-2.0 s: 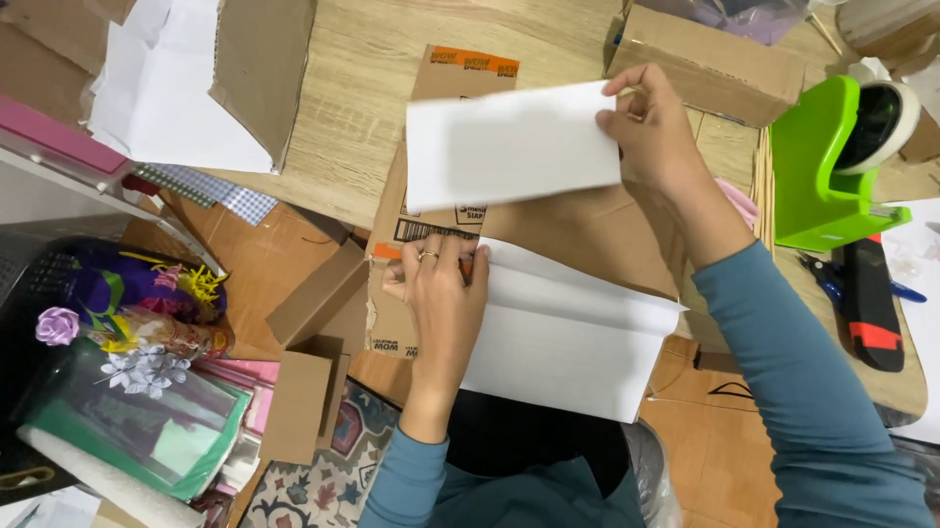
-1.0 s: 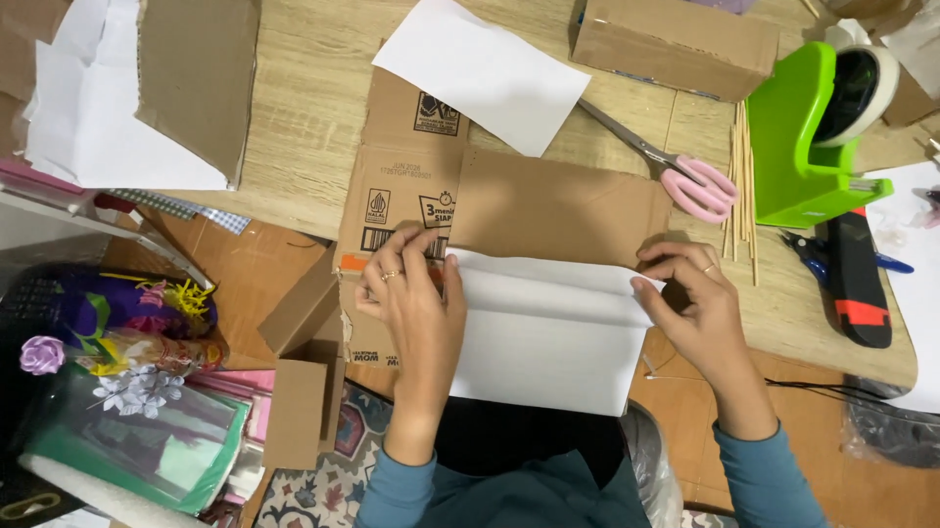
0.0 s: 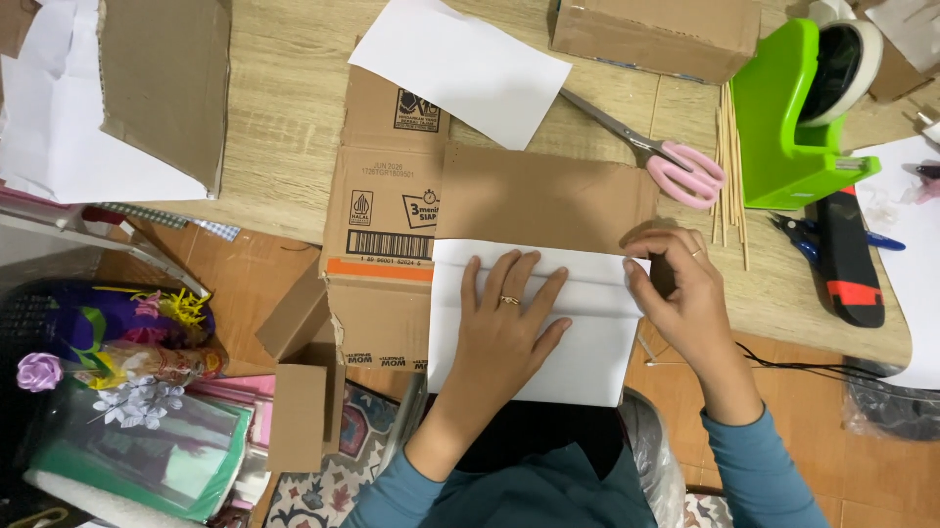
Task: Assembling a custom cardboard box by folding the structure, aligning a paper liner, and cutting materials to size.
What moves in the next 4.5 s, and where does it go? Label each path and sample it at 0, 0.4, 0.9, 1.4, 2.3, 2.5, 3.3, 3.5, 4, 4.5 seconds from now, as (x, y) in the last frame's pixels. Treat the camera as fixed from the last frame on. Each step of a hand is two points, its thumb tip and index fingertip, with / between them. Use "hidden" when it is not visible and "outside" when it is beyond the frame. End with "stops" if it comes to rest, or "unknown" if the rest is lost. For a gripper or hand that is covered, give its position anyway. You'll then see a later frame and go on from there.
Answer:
left hand: (566, 318)/(563, 273) (559, 307)/(563, 272) (557, 303)/(561, 274) (556, 300)/(561, 274) (556, 300)/(560, 274) (555, 298)/(559, 274) (555, 298)/(563, 272) (553, 300)/(563, 272) (560, 297)/(549, 249) (560, 299)/(549, 249)
right hand: (625, 263)/(626, 254) (676, 232)/(666, 210) (882, 174)/(903, 139) (869, 103)/(913, 80) (851, 218)/(854, 222) (825, 227)/(830, 234) (564, 249)/(573, 252) (559, 246)/(572, 252) (560, 240)/(584, 234) (618, 255)/(645, 248)

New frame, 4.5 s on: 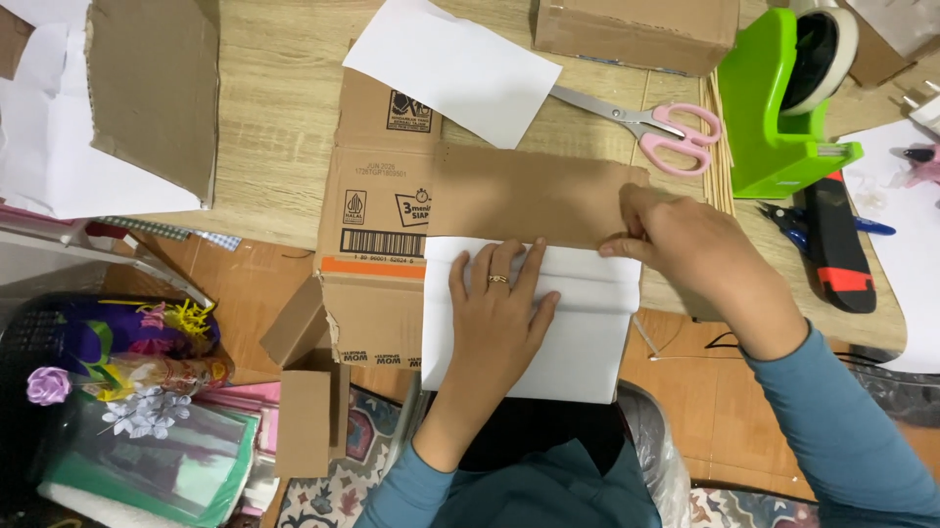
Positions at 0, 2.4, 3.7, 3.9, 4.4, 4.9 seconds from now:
left hand: (553, 293)/(540, 244) (496, 299)/(471, 252) (489, 296)/(470, 255) (490, 293)/(468, 256) (468, 284)/(455, 250) (455, 278)/(448, 240)
right hand: (608, 248)/(635, 240) (876, 184)/(866, 191) (520, 235)/(526, 229) (472, 234)/(482, 237) (463, 234)/(476, 239) (462, 230)/(486, 240)

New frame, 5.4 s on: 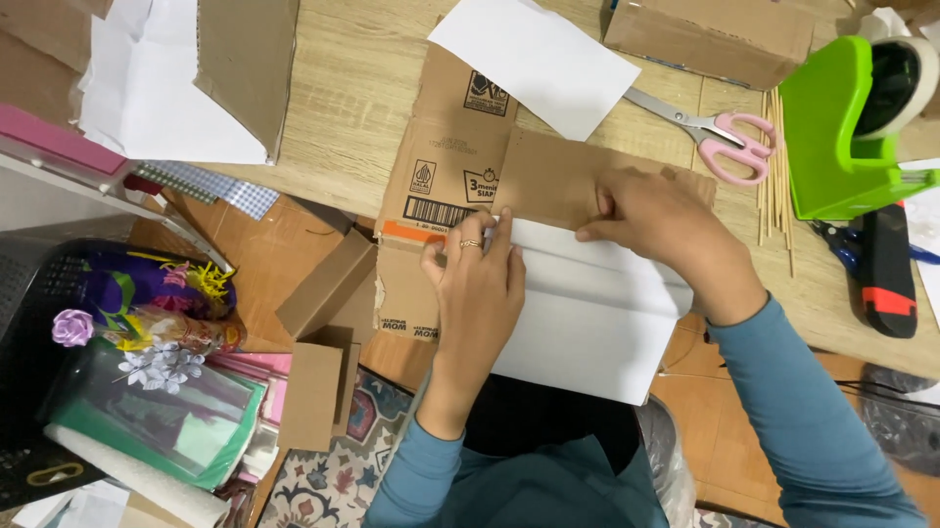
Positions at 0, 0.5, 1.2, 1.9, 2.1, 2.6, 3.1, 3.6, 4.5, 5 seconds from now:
small white paper offcut: (535, 62) (535, 62) (535, 62) (566, 98) (565, 98) (608, 69) (878, 14) (876, 3) outside outside
large creased white paper liner: (582, 311) (576, 307) (569, 272) (507, 331) (498, 336) (515, 321) (533, 300) (531, 257) (529, 259) (536, 253)
printed cardboard box blank with orange tape: (504, 186) (505, 193) (441, 204) (434, 213) (436, 205) (445, 190) (455, 179) (462, 140) (462, 134) (461, 129)
left hand: (514, 250)/(506, 216) (396, 280)/(364, 230) (457, 372)/(467, 355) (416, 389)/(391, 354) (419, 377)/(411, 350) (407, 356)/(410, 320) (408, 337)/(428, 309) (420, 287)/(409, 261) (414, 293)/(380, 244) (447, 298)/(347, 231)
right hand: (579, 237)/(603, 220) (642, 289)/(638, 204) (720, 188)/(703, 176) (593, 169)/(646, 85) (594, 169)/(639, 79) (716, 99)/(713, 60) outside outside outside outside

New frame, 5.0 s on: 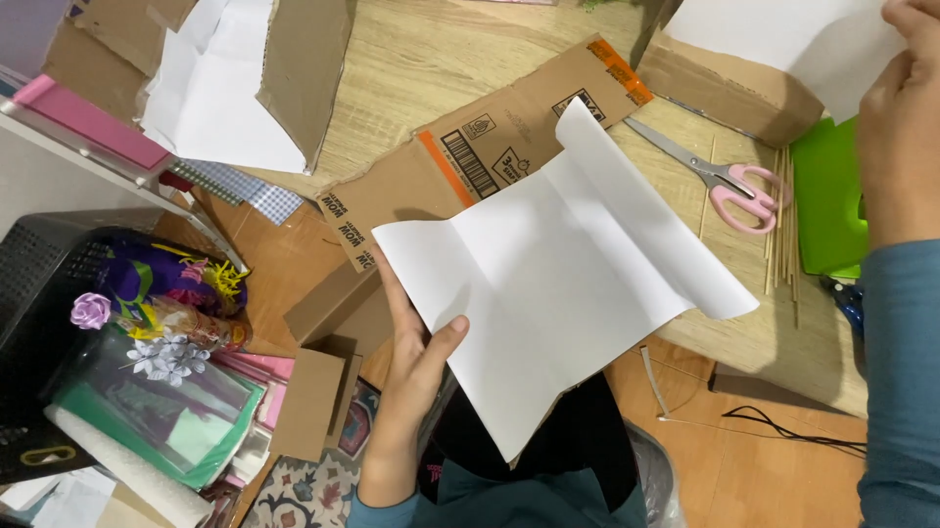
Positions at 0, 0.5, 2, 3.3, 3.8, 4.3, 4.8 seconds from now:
small white paper offcut: (786, 35) hidden (812, 96) stops
large creased white paper liner: (546, 279) (555, 274) (553, 257) (574, 257) stops
printed cardboard box blank with orange tape: (488, 158) (494, 158) (478, 171) (472, 178) stops
left hand: (460, 312)/(372, 241) (477, 300)/(389, 230) (614, 296)/(634, 254) (645, 299)/(660, 235) (645, 296)/(660, 234) (646, 296)/(658, 234) (636, 323)/(655, 235)

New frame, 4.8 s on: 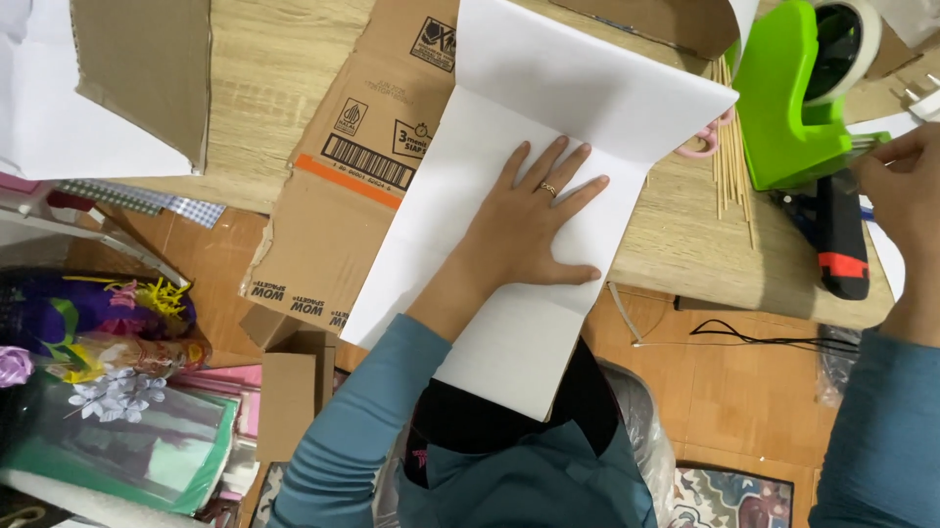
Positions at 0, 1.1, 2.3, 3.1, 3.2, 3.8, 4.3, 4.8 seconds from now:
printed cardboard box blank with orange tape: (391, 147) (386, 151) (388, 150) (398, 142) (401, 141) (407, 139) stops
right hand: (854, 171)/(866, 173) (599, 271)/(621, 272) (611, 258)/(596, 206) (603, 319)/(602, 292) (602, 317)/(599, 290) (592, 306)/(593, 274) (596, 294)/(604, 256) (595, 286)/(617, 235)

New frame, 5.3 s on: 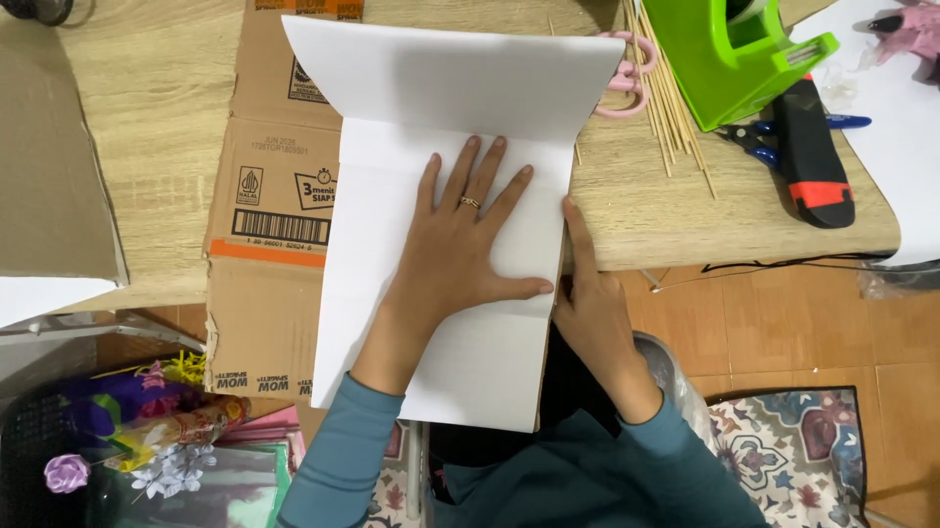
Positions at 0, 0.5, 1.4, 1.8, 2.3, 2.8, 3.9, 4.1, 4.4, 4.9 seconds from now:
large creased white paper liner: (452, 229) (444, 241) (452, 238) (457, 227) (441, 236) (472, 244) (461, 241) (469, 227) (463, 232) (435, 251)
printed cardboard box blank with orange tape: (294, 202) (276, 219) (290, 213) (283, 221) (259, 222) (314, 223) (264, 237) (272, 226) (277, 227) (258, 256)
left hand: (554, 285)/(529, 167) (484, 208)/(484, 158) (244, 290)/(196, 270) (213, 320)/(181, 273) (160, 356)/(152, 280) (251, 322)/(229, 299) (261, 324)/(236, 316) (274, 329)/(260, 314) (315, 325)/(314, 309) (301, 325)/(305, 322)
right hand: (554, 277)/(572, 202) (594, 275)/(558, 227) (449, 249)/(442, 209) (408, 308)/(391, 210) (367, 347)/(368, 299) (439, 425)/(349, 343) (400, 357)/(385, 271) (425, 319)/(395, 246) (452, 291)/(397, 238) (531, 440)/(482, 385)

